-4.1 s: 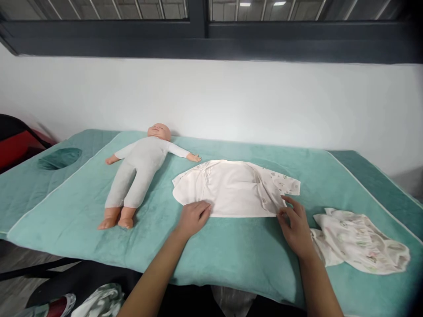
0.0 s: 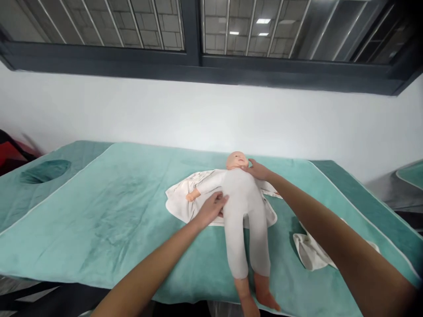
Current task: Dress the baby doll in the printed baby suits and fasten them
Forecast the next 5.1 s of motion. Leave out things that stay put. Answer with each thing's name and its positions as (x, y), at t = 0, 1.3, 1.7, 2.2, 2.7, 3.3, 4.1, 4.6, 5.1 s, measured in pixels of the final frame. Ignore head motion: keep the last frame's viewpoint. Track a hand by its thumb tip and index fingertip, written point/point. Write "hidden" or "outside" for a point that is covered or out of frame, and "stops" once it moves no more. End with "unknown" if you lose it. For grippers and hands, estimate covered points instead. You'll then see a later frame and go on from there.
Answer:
baby doll: (242, 198) (241, 195) (240, 196) (230, 189) (225, 192) (215, 183) (212, 184) (213, 188) (214, 191)
printed baby shirt: (211, 198) (211, 200) (211, 199) (202, 196) (222, 200) (250, 205) (246, 201) (247, 204) (244, 199)
left hand: (225, 195)/(224, 191) (201, 182)/(203, 185) (201, 184)/(202, 186) (205, 167)/(205, 172) unknown
right hand: (242, 167)/(247, 161) (256, 182)/(259, 193) (253, 189)/(252, 185) (239, 189)/(244, 174) (234, 187)/(234, 177) (228, 194)/(224, 181) (272, 174)/(268, 179) (263, 180)/(257, 173) (253, 192)/(247, 173)

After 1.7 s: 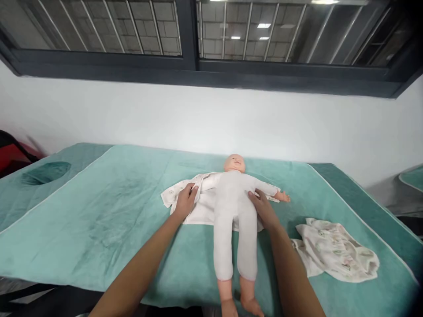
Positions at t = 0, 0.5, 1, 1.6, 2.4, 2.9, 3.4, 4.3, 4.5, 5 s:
baby doll: (235, 199) (224, 192) (219, 195) (210, 185) (207, 187) (208, 191) (209, 194) (211, 203) (211, 203) (219, 194)
printed baby shirt: (207, 203) (197, 200) (217, 203) (245, 209) (241, 204) (242, 207) (238, 203) (216, 193) (216, 195) (222, 183)
left hand: (197, 187)/(198, 189) (201, 170)/(201, 175) unknown
right hand: (248, 192)/(248, 188) (233, 192)/(240, 177) (229, 190)/(230, 180) (222, 197)/(219, 184) (267, 177)/(264, 182) (258, 183)/(253, 176) (247, 195)/(242, 176) (238, 206)/(226, 202) (233, 192)/(232, 199) (237, 186)/(236, 178)

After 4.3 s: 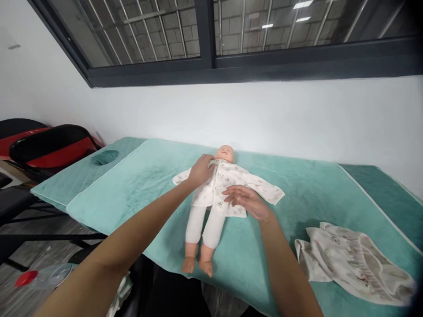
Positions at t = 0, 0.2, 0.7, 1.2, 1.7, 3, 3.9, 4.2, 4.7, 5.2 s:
baby doll: (216, 190) (216, 190) (225, 184) (222, 189) stops
printed baby shirt: (223, 183) (223, 186) (225, 175) (219, 173) (213, 173) (223, 176) (144, 228) stops
printed baby pants: (353, 262) (353, 262) (353, 262) (353, 262) (353, 262) (340, 252) (219, 176) (201, 154) (198, 163) (176, 199)
left hand: (213, 165)/(214, 161) (207, 172)/(206, 175) (215, 171)/(215, 167) (186, 172)/(192, 167) (182, 169)/(187, 166) (188, 170)/(190, 169) (203, 162)/(203, 157) (174, 114)/(187, 122) (194, 118)/(183, 120) (184, 162)/(180, 157)
right hand: (237, 195)/(229, 191) (239, 184)/(238, 191) (244, 179)/(244, 172) (257, 181)/(256, 183) (259, 183)/(260, 181) (354, 256)/(371, 271) (206, 158)/(209, 156) (209, 128)/(220, 132) (197, 139)/(210, 141) (195, 182)/(213, 175)

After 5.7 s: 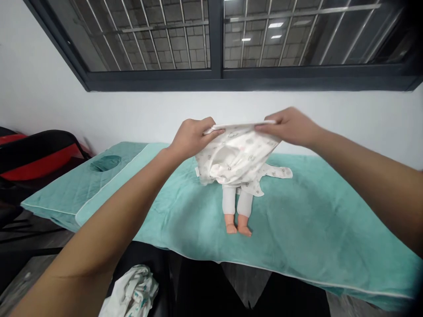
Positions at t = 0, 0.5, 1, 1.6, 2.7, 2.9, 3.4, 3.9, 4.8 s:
printed baby pants: (234, 155) (234, 160) (240, 161) (235, 181) (233, 185) (235, 187) (241, 226) (245, 236) (261, 213)
left hand: (227, 141)/(218, 141) (227, 134)/(220, 138) (249, 128)/(247, 133) (240, 150)/(240, 149) (232, 164)/(235, 158) (238, 170)/(241, 165) (241, 219)/(244, 215) (248, 232)/(246, 228) (256, 216)/(253, 209)
right hand: (250, 147)/(264, 152) (251, 142)/(264, 147) (246, 145)/(245, 150) (242, 173)/(235, 179) (239, 182)/(231, 183) (245, 183)/(235, 181) (247, 217)/(239, 214) (256, 230)/(254, 229) unknown

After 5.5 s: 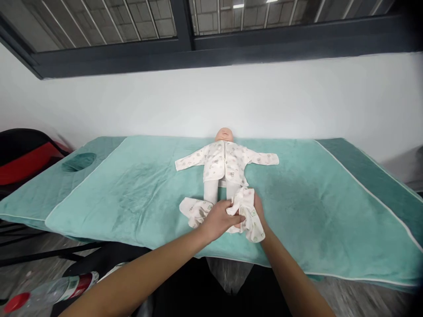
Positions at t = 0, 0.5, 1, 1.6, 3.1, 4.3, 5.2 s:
printed baby pants: (238, 211) (235, 211) (238, 210) (239, 205) (232, 185) (225, 179) (224, 181)
left hand: (243, 217)/(238, 213) (225, 203)/(227, 200) (233, 198)/(233, 195) (231, 184)/(230, 183) (228, 159)/(228, 161) (222, 165)/(222, 164) (220, 159)/(223, 161)

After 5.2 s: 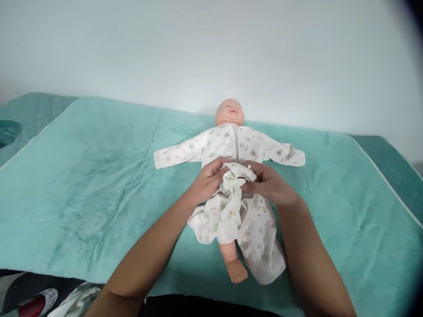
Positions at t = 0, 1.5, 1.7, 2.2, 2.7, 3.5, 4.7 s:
printed baby pants: (239, 214) (240, 208) (240, 206) (239, 207) (239, 207) (267, 255) (246, 255)
left hand: (234, 168)/(236, 169) (233, 172)/(235, 175) (240, 186)/(240, 180) (244, 190)/(248, 174) (235, 171)/(237, 172) (260, 240)/(253, 222) (218, 254)/(216, 238)
right hand: (241, 188)/(241, 180) (247, 185)/(240, 170) (251, 174)/(249, 168) (247, 182)/(238, 175) (243, 195)/(234, 182) (256, 237)/(246, 218) (240, 236)/(233, 216)

